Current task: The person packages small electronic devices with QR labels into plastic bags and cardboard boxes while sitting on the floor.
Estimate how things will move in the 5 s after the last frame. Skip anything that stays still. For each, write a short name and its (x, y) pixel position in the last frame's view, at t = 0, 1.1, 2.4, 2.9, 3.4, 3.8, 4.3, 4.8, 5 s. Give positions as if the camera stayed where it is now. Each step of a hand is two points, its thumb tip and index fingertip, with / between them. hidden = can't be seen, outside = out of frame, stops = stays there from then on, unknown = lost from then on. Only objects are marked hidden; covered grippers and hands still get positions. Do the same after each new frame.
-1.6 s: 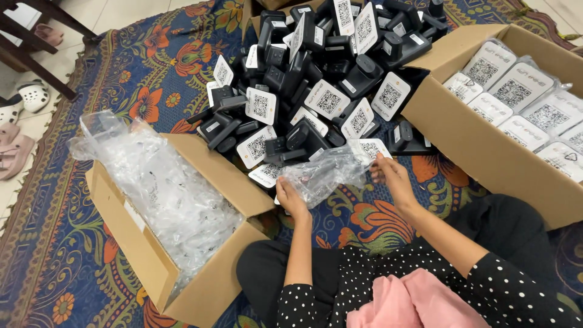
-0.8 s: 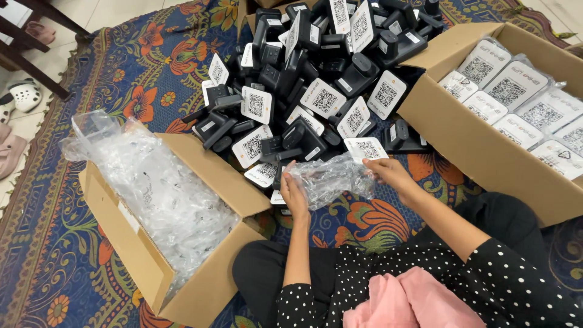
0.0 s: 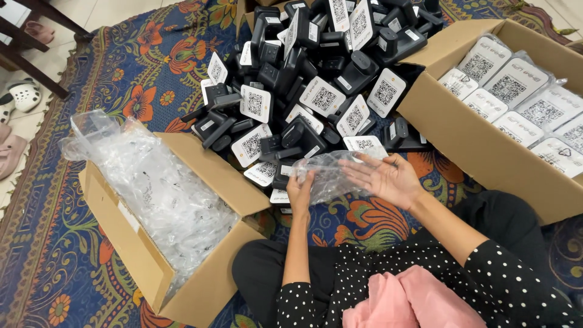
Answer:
clear plastic bag: (330, 177) (362, 204) (315, 198) (308, 199) (305, 206) (302, 207) (298, 203) (323, 186) (352, 177)
black device with white QR face: (365, 148) (365, 148) (365, 148) (358, 142) (356, 152) (369, 185) (374, 187) (419, 171) (427, 171)
left hand: (310, 170)/(305, 162) (314, 173)/(330, 164) (322, 179)/(307, 169) (362, 210)/(347, 193) (340, 213)/(337, 200) (333, 201)/(333, 199) (329, 195)/(329, 192) (341, 176)/(343, 172) (362, 172)/(365, 168)
right hand: (380, 155)/(352, 154) (349, 204)/(331, 197) (371, 177)/(363, 181) (373, 160)/(367, 138) (372, 179)/(366, 145) (376, 214)/(377, 175) (380, 195)/(375, 188) (412, 186)/(403, 163) (415, 187)/(404, 161)

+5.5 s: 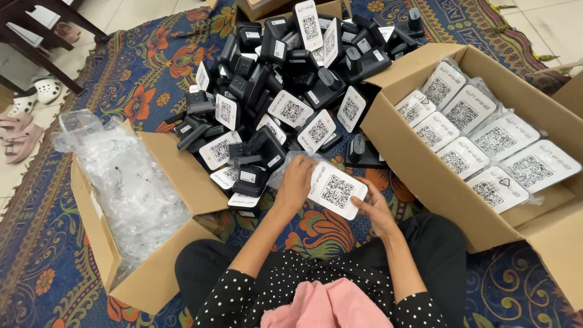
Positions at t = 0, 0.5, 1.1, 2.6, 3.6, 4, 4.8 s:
clear plastic bag: (296, 171) (302, 178) (318, 194) (334, 202) (344, 202) (341, 205) (388, 143)
black device with white QR face: (337, 190) (321, 188) (311, 192) (332, 205) (344, 204) (341, 204) (391, 143)
left hand: (312, 167)/(315, 164) (339, 211)/(345, 198) (357, 215)/(362, 207) (329, 183)/(331, 178) (339, 186)/(331, 164) (348, 212)/(341, 193) (358, 150)/(365, 145)
right hand: (351, 198)/(354, 179) (345, 200)/(341, 191) (348, 202)/(339, 197) (343, 192)/(340, 189) (342, 198)/(339, 187) (343, 197)/(342, 196) (389, 163)/(425, 146)

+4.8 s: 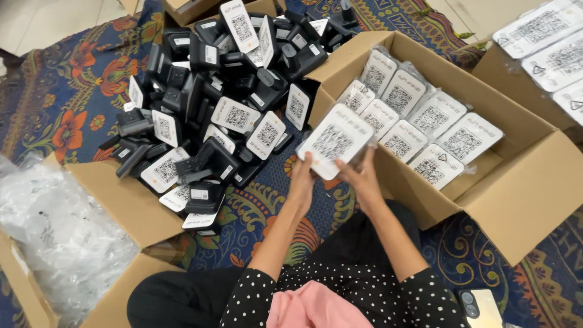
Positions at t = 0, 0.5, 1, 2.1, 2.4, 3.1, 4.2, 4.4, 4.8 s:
clear plastic bag: (335, 141) (468, 94) (437, 107) hidden hidden hidden (416, 120) stops
black device with white QR face: (335, 141) (469, 93) (435, 108) hidden hidden hidden (414, 122) stops
clear plastic bag: hidden hidden hidden hidden hidden hidden (219, 189) (243, 193) (221, 187)
left hand: (307, 153)/(315, 146) (436, 123)/(420, 107) (421, 136)/(413, 127) (127, 248)/(117, 240) (158, 250)/(154, 247) (153, 249)/(146, 242) (187, 206)/(193, 196) (191, 206)/(198, 197) (190, 206)/(193, 198)
right hand: (338, 161)/(369, 139) (455, 120)/(492, 95) (430, 139)/(461, 119) (142, 254)/(140, 236) (161, 261)/(164, 254) (156, 264)/(160, 255) (258, 224)/(262, 205) (278, 204)/(277, 192) (267, 182)/(266, 185)

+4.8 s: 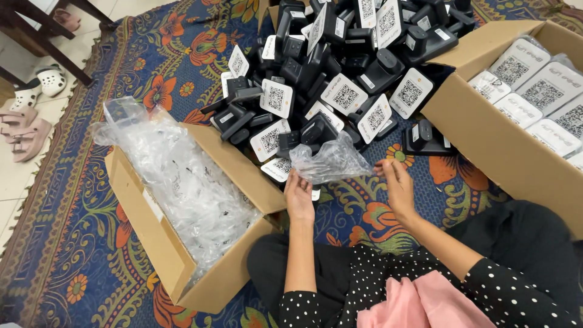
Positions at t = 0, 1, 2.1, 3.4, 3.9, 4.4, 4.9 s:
clear plastic bag: (332, 161) (349, 172) (324, 190) (315, 189) (320, 185) (389, 172) (401, 179)
black device with white QR face: (428, 139) (428, 139) (428, 139) (375, 194) (399, 190) (430, 180) (453, 178)
left hand: (295, 175)/(295, 168) (308, 172)/(309, 172) (361, 203)/(361, 180) (349, 202)/(352, 182) (345, 195)/(348, 170) (372, 176)/(398, 143) (381, 171)/(403, 157)
right hand: (389, 162)/(381, 165) (397, 154)/(368, 160) (391, 175)/(372, 178) (373, 214)/(385, 180) (411, 208)/(408, 190) (451, 193)/(433, 166) (471, 191)/(451, 172)

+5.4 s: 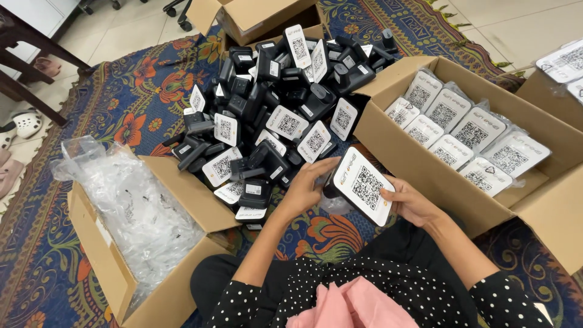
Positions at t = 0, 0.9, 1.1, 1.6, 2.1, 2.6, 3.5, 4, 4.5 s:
clear plastic bag: (332, 196) (333, 174) (327, 189) (319, 212) (324, 218) (328, 218) (329, 226) (426, 138) (552, 151)
black device with white QR face: (363, 187) (339, 177) (324, 189) (314, 217) (325, 225) (326, 226) (329, 228) (428, 137) (552, 152)
left hand: (317, 187)/(338, 160) (353, 225)/(367, 202) (349, 227)/(363, 203) (342, 213)/(349, 193) (314, 218)/(306, 195) (317, 200)/(316, 197) (331, 206)/(324, 205) (384, 141)/(392, 136) (505, 166)/(496, 153)
right hand: (381, 192)/(367, 182) (355, 191)/(350, 185) (340, 197)/(338, 194) (338, 205)/(333, 197) (316, 196)/(315, 195) (339, 205)/(337, 190) (330, 220)/(334, 188) (430, 154)/(437, 137) (571, 161)/outside

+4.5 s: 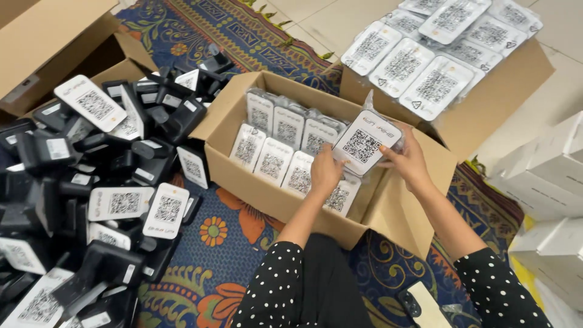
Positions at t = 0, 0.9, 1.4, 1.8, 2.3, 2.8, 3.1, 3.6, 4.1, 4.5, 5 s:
clear plastic bag: (367, 138) (342, 146) (360, 149) stops
black device with white QR face: (366, 142) (341, 150) (358, 154) stops
clear plastic bag: hidden hidden hidden hidden outside outside (121, 317) (158, 323) (160, 312) (166, 301) (152, 319)
left hand: (343, 161)/(332, 151) (324, 160)/(325, 152) (194, 230)/(191, 209) outside outside outside outside outside outside outside/(119, 326) outside
right hand: (381, 147)/(387, 125) (350, 155)/(365, 135) (219, 212)/(213, 187) outside outside outside (175, 277)/(175, 263) (186, 287)/(197, 280) (187, 275)/(194, 278) (191, 268)/(190, 266) (176, 324)/(167, 284)

